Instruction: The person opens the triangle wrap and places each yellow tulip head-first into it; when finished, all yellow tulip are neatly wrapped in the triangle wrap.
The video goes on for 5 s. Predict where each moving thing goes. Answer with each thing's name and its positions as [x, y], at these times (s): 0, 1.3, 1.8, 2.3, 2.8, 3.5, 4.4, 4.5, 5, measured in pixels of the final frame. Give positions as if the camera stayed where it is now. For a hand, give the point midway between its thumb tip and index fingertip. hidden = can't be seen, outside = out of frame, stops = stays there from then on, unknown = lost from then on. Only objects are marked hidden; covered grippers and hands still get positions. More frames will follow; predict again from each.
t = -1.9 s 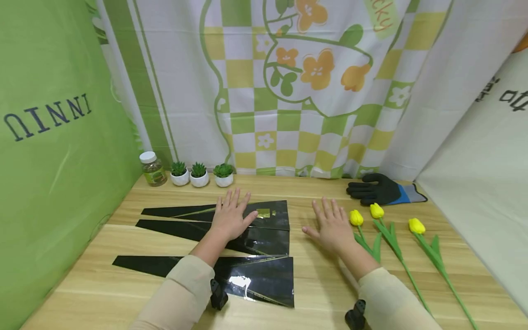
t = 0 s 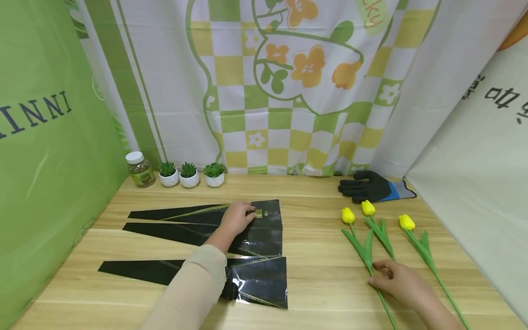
yellow tulip: [367, 259] [360, 237] [348, 202] [350, 197] [334, 202] [311, 206] [303, 209] stops
right hand: [370, 269] [362, 239] [345, 205] [341, 199] [320, 204] [299, 208] [302, 210] [306, 207] [315, 203]

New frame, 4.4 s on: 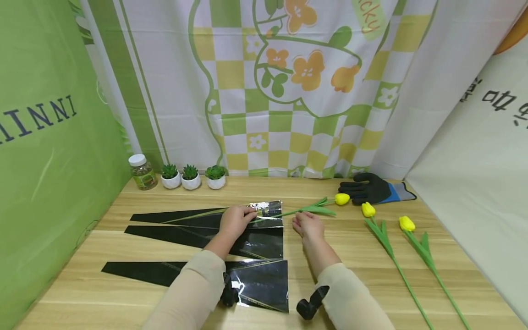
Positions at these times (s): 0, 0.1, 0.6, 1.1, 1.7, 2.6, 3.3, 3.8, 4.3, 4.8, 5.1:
yellow tulip: [303, 210] [302, 210] [304, 209] [304, 211] [291, 214] [286, 214] [285, 215] [279, 214] [264, 215] [260, 213] [259, 213]
right hand: [302, 211] [306, 209] [316, 204] [316, 209] [303, 214] [314, 205] [327, 205] [320, 204] [305, 207] [294, 210] [289, 210]

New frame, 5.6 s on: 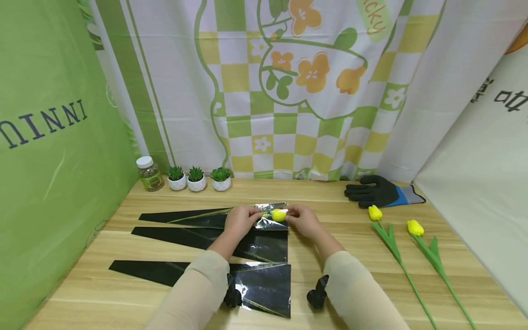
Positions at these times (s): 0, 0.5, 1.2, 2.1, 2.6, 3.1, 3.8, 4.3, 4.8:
yellow tulip: [264, 215] [263, 216] [266, 214] [237, 217] [236, 210] [232, 206] stops
yellow tulip: [397, 255] [397, 255] [397, 255] [397, 255] [397, 255] [405, 258] [408, 263] [395, 252] [367, 236]
black triangular flower wrap: [216, 218] [216, 218] [216, 217] [218, 216] [218, 210] [216, 205] stops
left hand: [266, 212] [265, 212] [269, 211] [277, 212] [275, 207] [270, 204] [273, 203] [268, 216] [270, 232]
right hand: [288, 213] [285, 216] [293, 214] [361, 236] [393, 249] [402, 259] [401, 263] [384, 250] [357, 232]

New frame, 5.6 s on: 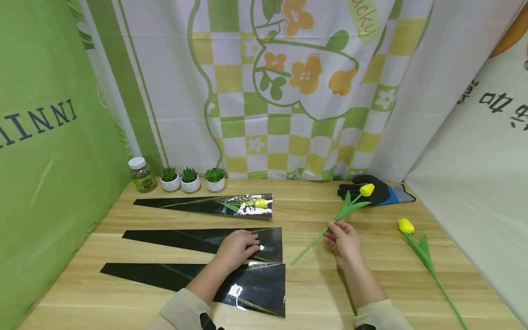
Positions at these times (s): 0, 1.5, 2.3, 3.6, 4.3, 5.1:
yellow tulip: [337, 220] [340, 218] [329, 221] [311, 232] stops
right hand: [335, 221] [337, 220] [322, 222] [306, 236] [317, 223] [317, 234]

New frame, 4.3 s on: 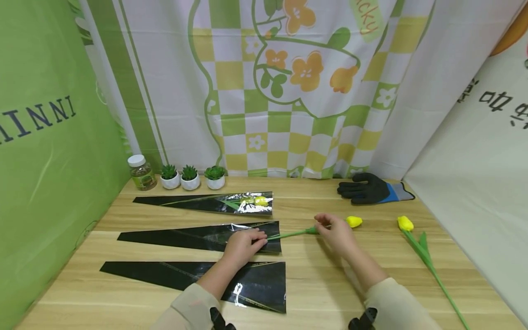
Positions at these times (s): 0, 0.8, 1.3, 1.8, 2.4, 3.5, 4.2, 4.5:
yellow tulip: [312, 230] [313, 233] [298, 237] [285, 238] [283, 239] [275, 238] [263, 236] [257, 237]
right hand: [317, 221] [317, 232] [303, 236] [289, 238] [318, 230] [321, 233] [299, 233] [291, 233]

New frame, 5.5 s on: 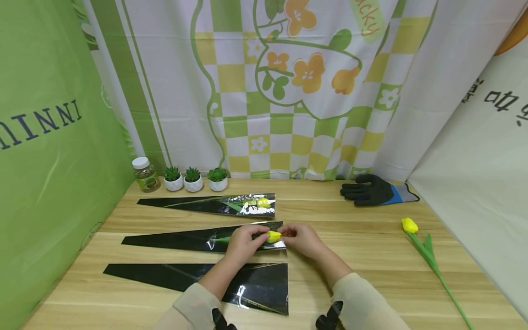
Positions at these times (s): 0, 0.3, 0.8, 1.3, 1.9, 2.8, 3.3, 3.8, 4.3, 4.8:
yellow tulip: [228, 239] [227, 239] [227, 240] [227, 239] [225, 233] [222, 223] stops
yellow tulip: [436, 269] [436, 269] [436, 269] [436, 269] [436, 269] [436, 269] [439, 272] [436, 271] [421, 264] [398, 251]
black triangular flower wrap: [210, 239] [210, 239] [211, 240] [211, 239] [209, 233] [206, 223] stops
left hand: [274, 232] [275, 231] [274, 233] [274, 234] [271, 230] [266, 221] [266, 221] [266, 223] [271, 241] [283, 262]
right hand: [282, 235] [279, 235] [280, 236] [297, 234] [342, 236] [428, 256] [438, 272] [435, 274] [419, 263] [397, 248]

